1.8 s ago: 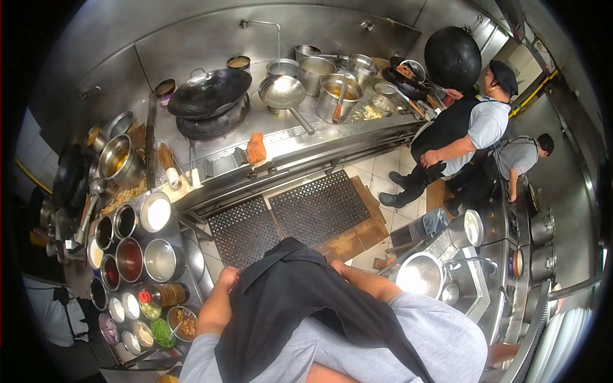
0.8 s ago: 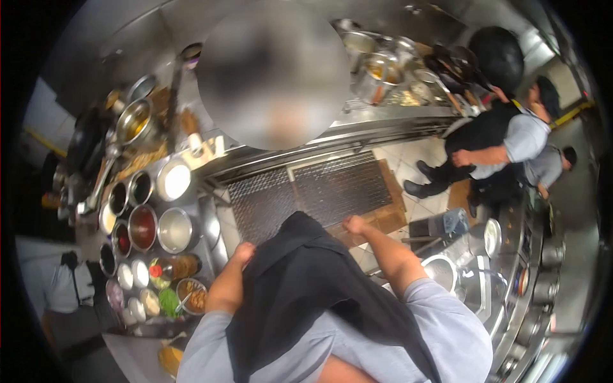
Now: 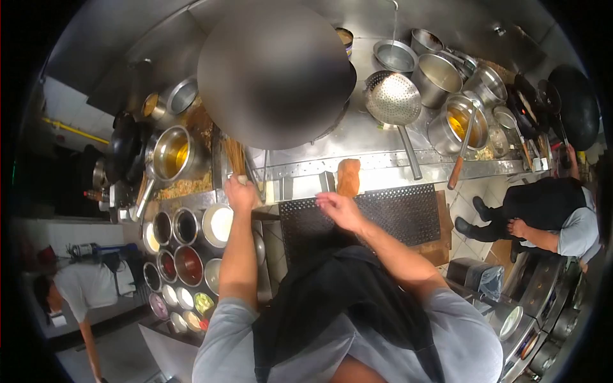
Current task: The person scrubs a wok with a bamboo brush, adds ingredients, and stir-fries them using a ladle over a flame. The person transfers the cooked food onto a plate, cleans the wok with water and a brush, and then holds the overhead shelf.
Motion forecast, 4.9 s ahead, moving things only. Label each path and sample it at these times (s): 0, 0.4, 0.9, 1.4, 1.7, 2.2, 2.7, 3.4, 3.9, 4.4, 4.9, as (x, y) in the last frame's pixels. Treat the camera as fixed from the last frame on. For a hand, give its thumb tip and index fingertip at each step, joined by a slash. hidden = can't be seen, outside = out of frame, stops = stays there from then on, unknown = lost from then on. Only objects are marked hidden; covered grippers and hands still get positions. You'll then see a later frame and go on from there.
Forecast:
bamboo wok brush: (237, 163) (238, 162) (199, 32) (323, 88) (257, 50) (246, 48) (259, 58) (234, 44) (257, 64) (316, 88) (218, 104)
left hand: (246, 179)/(235, 170) (256, 181)/(238, 177) (215, 41)/(203, 40) (306, 111)/(312, 91) (260, 78)/(252, 60) (256, 75)/(246, 61) (254, 80)/(251, 62) (245, 67)/(235, 54) (254, 84)/(252, 71) (291, 115)/(306, 92) (231, 123)/(213, 111)
right hand: (323, 203)/(317, 196) (305, 132)/(301, 117) (303, 124)/(303, 122) (302, 126)/(301, 123) (300, 125)/(300, 123) (301, 129)/(300, 126) (299, 126)/(298, 123) (298, 130)/(295, 126) (296, 128)/(295, 126) (296, 129)/(294, 126) (351, 190)/(350, 187)

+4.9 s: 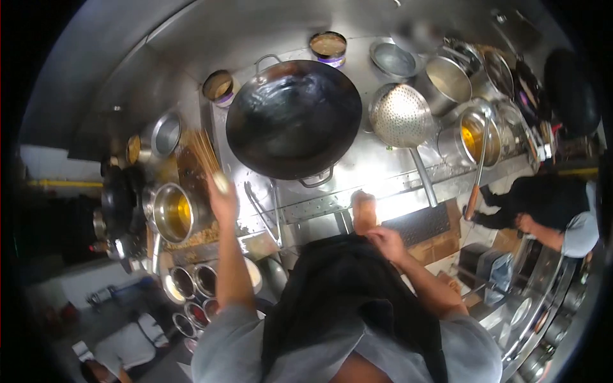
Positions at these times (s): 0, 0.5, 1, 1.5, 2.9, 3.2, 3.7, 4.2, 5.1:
bamboo wok brush: (210, 163) (245, 205) (249, 216) stops
long steel ladle with wooden handle: (481, 159) (481, 159) (481, 159) (481, 159) (474, 166) (465, 163) (468, 168) (467, 155) (275, 154)
small steel bowl: hidden hidden hidden hidden outside outside outside (452, 347) (471, 213)
chopped green vegetables: hidden hidden hidden hidden outside outside outside (449, 345) (463, 209)
left hand: (230, 181)/(206, 171) (262, 228)/(253, 219) (296, 274)/(293, 271) (315, 248)/(312, 247) (461, 197)/(456, 192) (456, 188)/(457, 173) (457, 185)/(457, 175) (452, 168)/(456, 168) (284, 213)/(269, 185)
right hand: (371, 235)/(369, 231) (380, 225)/(377, 227) (383, 202)/(377, 199) (386, 206)/(382, 205) outside outside outside (442, 362)/(439, 360) (483, 230)/(481, 233)

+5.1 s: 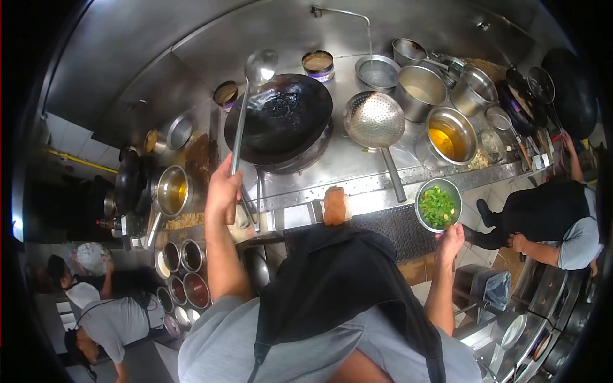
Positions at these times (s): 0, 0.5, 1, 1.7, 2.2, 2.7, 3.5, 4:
long steel ladle with wooden handle: (240, 129) (251, 151) (241, 176) (248, 169) (252, 151) (252, 137) (248, 139) (265, 170)
small steel bowl: (439, 205) (419, 185) (289, 82) (274, 94) (394, 207) (381, 366) hidden hidden
chopped green vegetables: (437, 207) (418, 186) (300, 102) (284, 124) (284, 124) (287, 126) (282, 118) (278, 117)
left hand: (242, 172)/(236, 153) (253, 191)/(243, 174) (237, 225)/(226, 206) (235, 215)/(225, 196) (242, 189)/(240, 172) (234, 171)/(242, 152) (246, 175)/(241, 160) (247, 210)/(246, 192)
right hand: (451, 220)/(449, 223) (437, 197)/(435, 200) (295, 98)/(298, 96) (287, 105)/(289, 103) (411, 219)/(409, 225) (373, 379)/(370, 375) (405, 246)/(401, 249) (384, 250)/(383, 257)

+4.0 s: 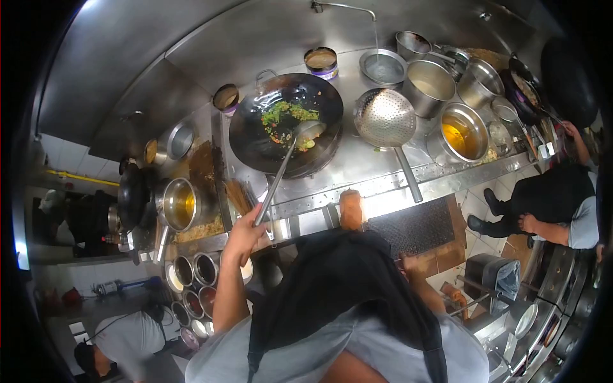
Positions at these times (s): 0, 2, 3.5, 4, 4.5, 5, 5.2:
long steel ladle with wooden handle: (278, 178) (260, 148) (269, 155) stops
chopped green vegetables: (287, 122) (287, 119) (293, 133) stops
left hand: (265, 225)/(261, 206) (261, 186)/(252, 168) (316, 315)/(317, 315) (317, 309)/(321, 307) (319, 308)/(320, 308) (321, 321)/(322, 318) (320, 323)/(321, 321)
right hand: (401, 250)/(400, 256) (383, 258)/(384, 258) (396, 301)/(396, 298) (407, 315)/(406, 311) (402, 303)/(403, 301) stops

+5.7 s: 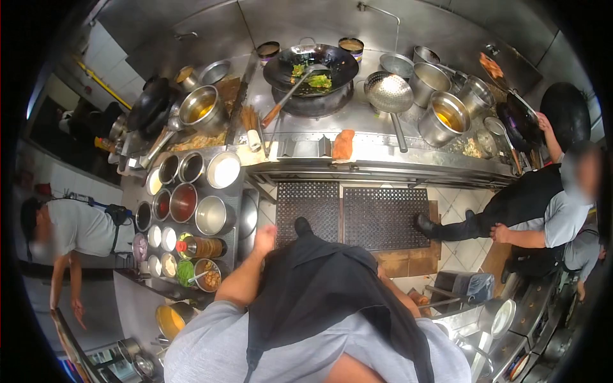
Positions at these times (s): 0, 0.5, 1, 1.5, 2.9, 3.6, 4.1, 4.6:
long steel ladle with wooden handle: (288, 93) (293, 93) (298, 99) (295, 107) (283, 113) (296, 98) (269, 102) (272, 107)
orange cloth: (343, 145) (343, 145) (343, 145) (343, 145) (343, 145) (342, 146) (342, 120) (318, 103)
chopped green vegetables: (314, 79) (314, 79) (314, 79) (314, 79) (314, 79) (318, 74) (304, 77) (301, 75)
fried meat pieces: (491, 66) (491, 66) (491, 66) (491, 66) (491, 66) (313, 58) (309, 61) (306, 58)
left hand: (272, 225)/(273, 226) (269, 109)/(264, 102) (278, 112)/(275, 99) (274, 114)/(275, 104) (280, 118)/(275, 109) (277, 96)/(283, 84) (254, 110)/(253, 96) (253, 111)/(251, 99)
right hand: (365, 266)/(367, 268) (371, 260)/(372, 259) (364, 224)/(363, 225) (361, 173)/(354, 175) (360, 153)/(357, 155) (343, 147)/(349, 141) (345, 111)/(337, 113) (317, 93)/(310, 98)

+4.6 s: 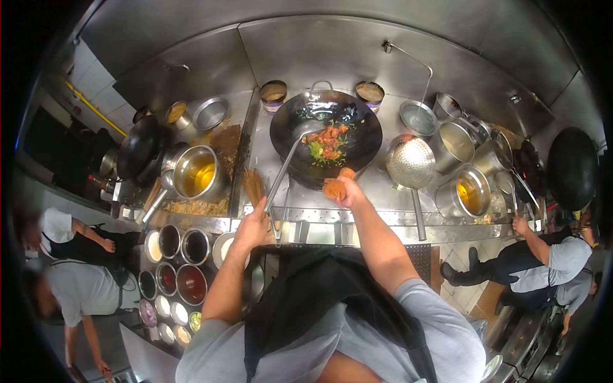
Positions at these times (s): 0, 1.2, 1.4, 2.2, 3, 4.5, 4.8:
black wok: (326, 134) (334, 153) (332, 146) (330, 139) (332, 143) (339, 157) (330, 142)
long steel ladle with wooden handle: (281, 176) (297, 197) (300, 192) (297, 155) (308, 182) (300, 190) (286, 165)
orange cloth: (336, 186) (348, 214) (343, 205) (345, 186) (346, 190) (355, 224) (344, 187)
chopped green vegetables: (319, 150) (322, 146) (318, 140) (327, 135) (326, 143) (353, 156) (339, 144)
fried meat pieces: (329, 141) (332, 129) (332, 137) (326, 137) (320, 139) (332, 129) (329, 140)
left hand: (266, 217)/(261, 196) (278, 247)/(278, 220) (284, 232)/(284, 211) (301, 183)/(293, 170) (272, 221)/(277, 195) (277, 240)/(272, 215) (280, 199)/(273, 184)
right hand: (336, 174)/(328, 178) (349, 201)/(340, 201) (343, 195)/(336, 196) (346, 174)/(336, 178) (347, 178)/(340, 178) (355, 209)/(346, 209) (346, 175)/(339, 177)

